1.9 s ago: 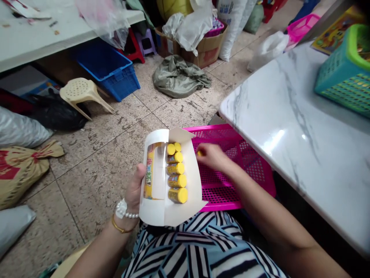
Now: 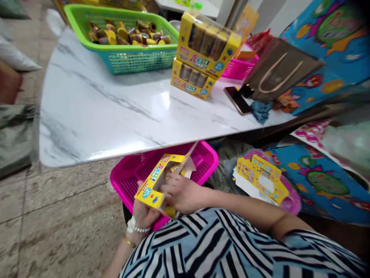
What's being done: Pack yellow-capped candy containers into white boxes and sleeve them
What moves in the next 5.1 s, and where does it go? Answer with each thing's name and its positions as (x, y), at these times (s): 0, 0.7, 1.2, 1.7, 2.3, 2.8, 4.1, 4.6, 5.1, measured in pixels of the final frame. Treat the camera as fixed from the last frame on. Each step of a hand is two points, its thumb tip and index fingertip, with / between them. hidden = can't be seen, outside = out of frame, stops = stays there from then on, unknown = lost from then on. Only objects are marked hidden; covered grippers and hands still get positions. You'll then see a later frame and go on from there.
yellow and white windowed candy box: (164, 184) (159, 183) (151, 115) (154, 122) (147, 131) (147, 135) (144, 140) (143, 138) (142, 137)
yellow-capped candy container: hidden hidden hidden hidden hidden hidden (151, 125) (204, 111) (132, 138)
left hand: (145, 180)/(158, 181) (127, 193)/(147, 179) (114, 117)/(90, 85) (112, 125)/(116, 118) (99, 132)/(120, 128) (103, 133)/(104, 123) (95, 134)/(94, 122) (83, 135)/(81, 122) (82, 132)/(84, 121)
right hand: (166, 201)/(168, 197) (178, 144)/(173, 147) (178, 93)/(173, 97) (161, 154)/(159, 140) (149, 133)/(148, 133) (154, 130)/(138, 123) (155, 126)/(159, 124) (205, 115)/(200, 102) (141, 143)/(124, 141)

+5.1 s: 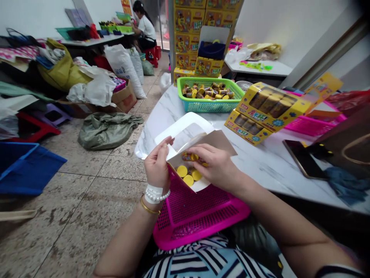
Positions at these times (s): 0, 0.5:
right hand: (194, 162)/(184, 157) (228, 155)/(227, 152)

